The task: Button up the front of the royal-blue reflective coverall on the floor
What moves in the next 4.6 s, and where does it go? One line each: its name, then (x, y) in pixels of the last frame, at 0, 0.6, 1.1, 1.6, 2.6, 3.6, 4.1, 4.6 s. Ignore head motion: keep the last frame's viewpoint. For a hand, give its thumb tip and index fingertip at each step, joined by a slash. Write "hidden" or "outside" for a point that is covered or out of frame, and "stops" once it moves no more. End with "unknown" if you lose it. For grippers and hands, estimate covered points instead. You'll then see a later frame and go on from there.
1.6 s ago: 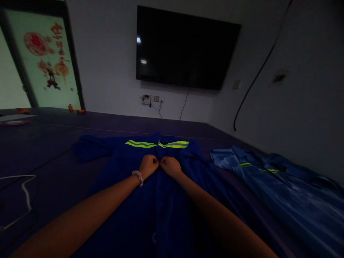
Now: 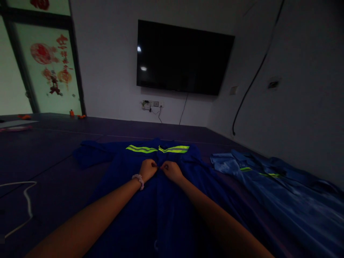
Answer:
left hand: (156, 168)/(158, 168) (156, 181)/(157, 184) (155, 195)/(166, 193) (157, 197)/(162, 199) (156, 193)/(161, 195) stops
right hand: (162, 168)/(161, 170) (165, 183)/(162, 184) (156, 193)/(164, 196) (168, 191)/(168, 194) (164, 191)/(162, 193) (166, 188)/(163, 194) (166, 189)/(163, 193) (167, 194)/(163, 194)

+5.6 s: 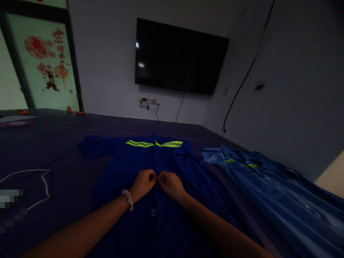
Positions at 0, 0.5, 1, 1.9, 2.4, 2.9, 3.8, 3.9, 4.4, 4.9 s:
left hand: (156, 178)/(157, 181) (153, 178)/(155, 182) (154, 178)/(156, 180) (154, 180)/(155, 181) (154, 181)/(155, 181) (153, 180)/(155, 181) (156, 177)/(154, 180) (155, 179)/(153, 182) (158, 225)/(157, 215) (159, 218)/(151, 218)
right hand: (160, 181)/(158, 182) (160, 181)/(157, 182) (159, 180)/(157, 181) (159, 177)/(158, 179) (159, 179)/(157, 181) (159, 178)/(157, 180) (147, 205)/(167, 209) (147, 213)/(167, 214) (170, 212)/(167, 209) (166, 207)/(166, 209)

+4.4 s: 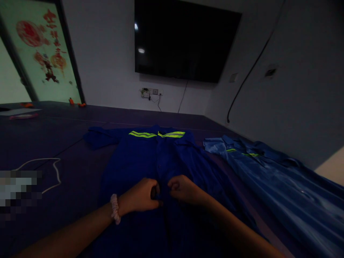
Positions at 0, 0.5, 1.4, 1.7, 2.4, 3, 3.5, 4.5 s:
left hand: (161, 205)/(160, 197) (162, 199)/(155, 200) (158, 189)/(154, 195) (160, 188)/(155, 195) (159, 189)/(157, 196) (163, 189)/(156, 198) (160, 192)/(156, 200) (155, 190)/(153, 195)
right hand: (172, 195)/(169, 193) (168, 191)/(168, 193) (162, 188)/(164, 196) (165, 186)/(163, 192) (162, 194)/(162, 194) (162, 195)/(164, 197) (163, 195)/(164, 199) (159, 196)/(161, 196)

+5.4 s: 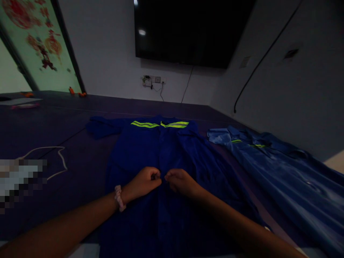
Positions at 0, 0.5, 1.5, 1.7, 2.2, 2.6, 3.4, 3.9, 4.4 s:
left hand: (160, 181)/(158, 184) (161, 203)/(160, 204) (163, 229)/(157, 225) (166, 219)/(162, 217) (167, 186)/(161, 185) (166, 184)/(162, 185) (167, 182)/(160, 185) (166, 180)/(161, 184) (164, 188)/(164, 185)
right hand: (165, 178)/(166, 184) (166, 175)/(167, 182) (179, 210)/(176, 211) (175, 200)/(172, 198) (170, 175)/(177, 176) (168, 179)/(173, 182) (169, 176)/(174, 185) (168, 183)/(168, 183) (172, 183)/(170, 183)

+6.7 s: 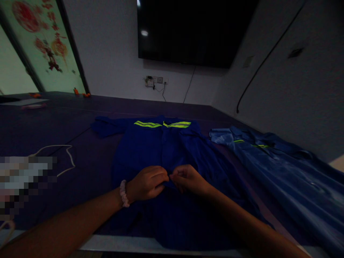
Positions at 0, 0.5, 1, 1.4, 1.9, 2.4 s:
left hand: (163, 183)/(168, 184) (164, 186)/(169, 188) (172, 212)/(159, 195) (167, 209)/(155, 206) (168, 178)/(158, 192) (150, 126)/(149, 125)
right hand: (168, 178)/(174, 184) (169, 178)/(172, 184) (169, 171)/(173, 178) (168, 172)/(171, 181) (177, 161)/(178, 168) (190, 126)/(190, 123)

